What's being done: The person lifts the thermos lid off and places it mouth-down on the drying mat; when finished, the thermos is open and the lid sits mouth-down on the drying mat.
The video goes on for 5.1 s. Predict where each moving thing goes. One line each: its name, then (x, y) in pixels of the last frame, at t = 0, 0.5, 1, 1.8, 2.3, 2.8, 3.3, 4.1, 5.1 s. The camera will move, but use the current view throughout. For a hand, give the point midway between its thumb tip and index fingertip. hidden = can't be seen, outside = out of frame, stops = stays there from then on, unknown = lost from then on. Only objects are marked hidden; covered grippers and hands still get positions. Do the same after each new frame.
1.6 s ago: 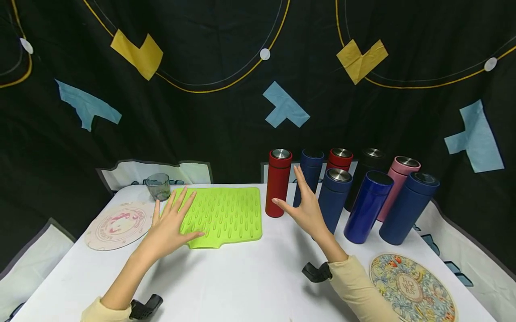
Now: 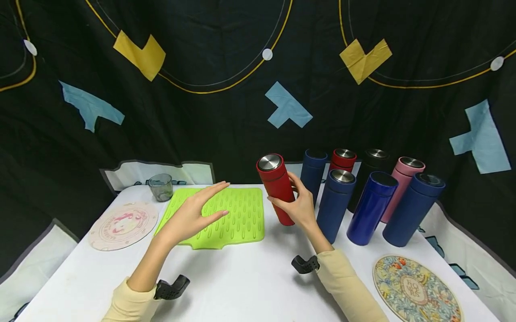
red thermos lid with steel top: (271, 166) (246, 182) (234, 199) (233, 196) (232, 203) (232, 198) stops
left hand: (222, 198) (231, 187) (233, 201) (231, 195) (230, 203) (231, 198) (230, 197) (230, 200) (228, 197)
right hand: (272, 184) (260, 192) (253, 202) stops

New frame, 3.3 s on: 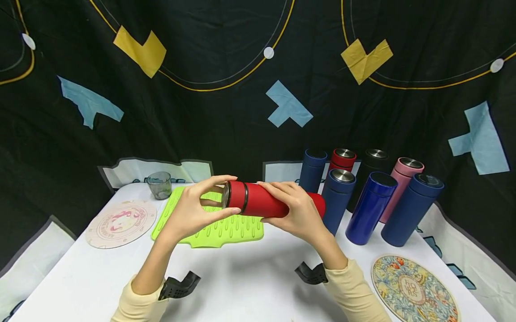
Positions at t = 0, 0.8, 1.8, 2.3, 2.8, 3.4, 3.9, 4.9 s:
red thermos body: (280, 201) (278, 203) (281, 199) (278, 205) (281, 202) (276, 198) (267, 191) (272, 179)
red thermos lid with steel top: (234, 196) (233, 198) (233, 195) (231, 200) (234, 197) (215, 184) (186, 180) (178, 199)
left hand: (231, 195) (230, 199) (228, 195) (228, 200) (228, 198) (208, 183) (181, 178) (175, 196)
right hand: (255, 202) (255, 203) (255, 200) (254, 205) (256, 203) (260, 198) (258, 191) (265, 168)

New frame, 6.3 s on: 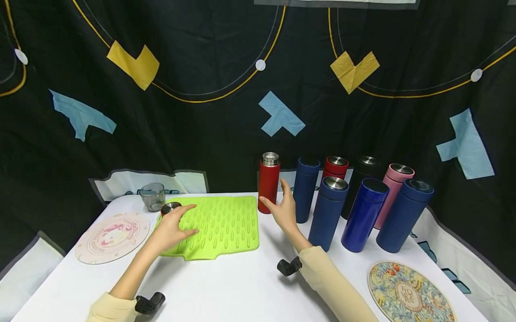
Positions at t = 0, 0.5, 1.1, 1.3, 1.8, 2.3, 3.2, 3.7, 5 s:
navy thermos body with steel neck: (326, 219) (326, 219) (326, 219) (326, 219) (326, 222) (325, 221) (286, 210) (286, 228) (292, 228)
navy thermos lid with steel top: (334, 188) (334, 188) (334, 188) (334, 188) (334, 189) (333, 187) (265, 194) (244, 227) (242, 226)
left hand: (190, 217) (190, 236) (185, 245) unknown
right hand: (265, 187) (273, 201) (312, 203) (325, 198) (324, 204) (319, 205) (274, 206) (261, 225) (264, 229)

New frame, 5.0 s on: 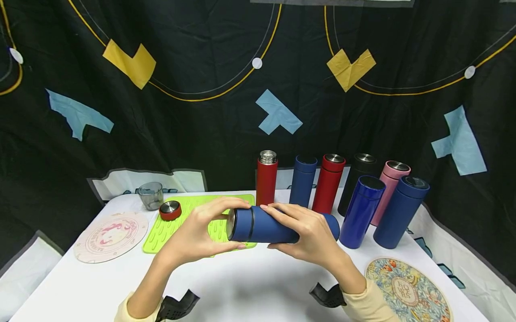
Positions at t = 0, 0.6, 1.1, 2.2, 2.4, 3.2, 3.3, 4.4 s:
left hand: (240, 225) (240, 220) (241, 226) (243, 219) (243, 220) (244, 223) (244, 225) (238, 210)

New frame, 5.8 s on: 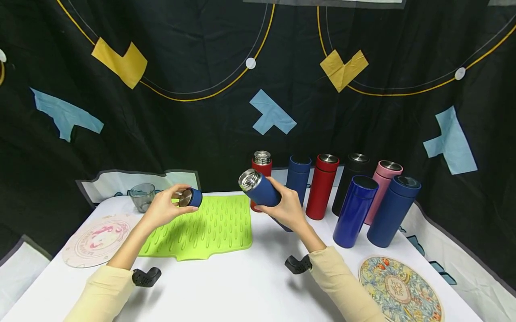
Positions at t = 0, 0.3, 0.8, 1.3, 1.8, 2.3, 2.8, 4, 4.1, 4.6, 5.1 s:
navy thermos lid with steel top: (190, 199) (187, 200) (186, 203) (187, 206) (188, 206) (188, 209) (182, 211) stops
navy thermos with black-topped lid: (297, 181) (297, 181) (297, 181) (297, 181) (297, 181) (297, 181) (297, 181) (295, 188) stops
left hand: (188, 198) (185, 199) (184, 202) (185, 205) (187, 206) (187, 207) (184, 204) (185, 248) (185, 248) (190, 236) (209, 204)
right hand: (254, 191) (253, 189) (255, 187) (259, 184) (257, 184) (257, 186) (267, 187) (291, 183) stops

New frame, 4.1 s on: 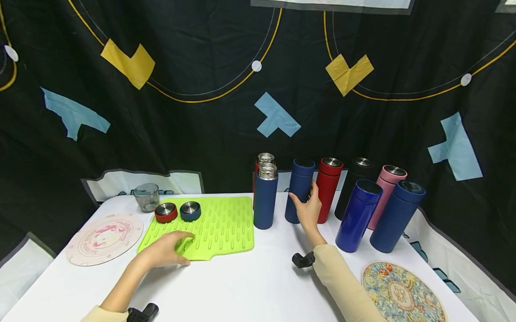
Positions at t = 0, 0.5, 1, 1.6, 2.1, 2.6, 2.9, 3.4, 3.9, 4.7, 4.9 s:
navy thermos with black-topped lid: (299, 191) (297, 194) (299, 193) (299, 194) (280, 209) (273, 223) (271, 223) (273, 222) (277, 212) (281, 212) (282, 214)
left hand: (188, 249) (193, 237) (213, 204) (235, 202) (243, 204) (248, 222) (245, 221) (246, 218) (242, 206) (243, 209) (244, 214)
right hand: (294, 186) (293, 189) (294, 185) (294, 189) (277, 212) (271, 225) (267, 225) (268, 222) (266, 214) stops

